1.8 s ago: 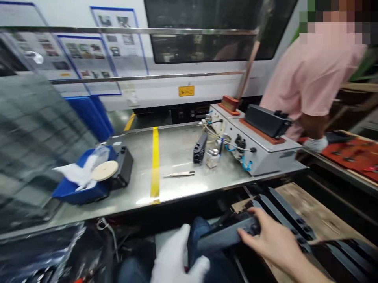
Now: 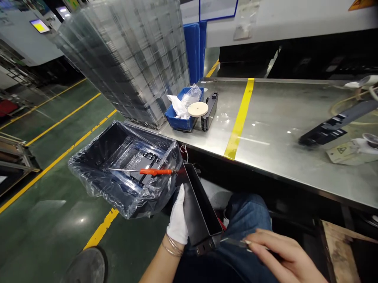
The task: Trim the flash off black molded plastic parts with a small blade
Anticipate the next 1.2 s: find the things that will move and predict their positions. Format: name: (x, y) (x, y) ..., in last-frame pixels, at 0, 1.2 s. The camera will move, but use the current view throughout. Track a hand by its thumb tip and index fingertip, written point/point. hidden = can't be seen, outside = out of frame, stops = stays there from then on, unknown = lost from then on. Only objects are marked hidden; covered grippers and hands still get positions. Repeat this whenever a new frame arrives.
small metal trimming blade: (241, 244) (236, 218)
right hand: (251, 240)/(245, 244) (219, 206)/(224, 214)

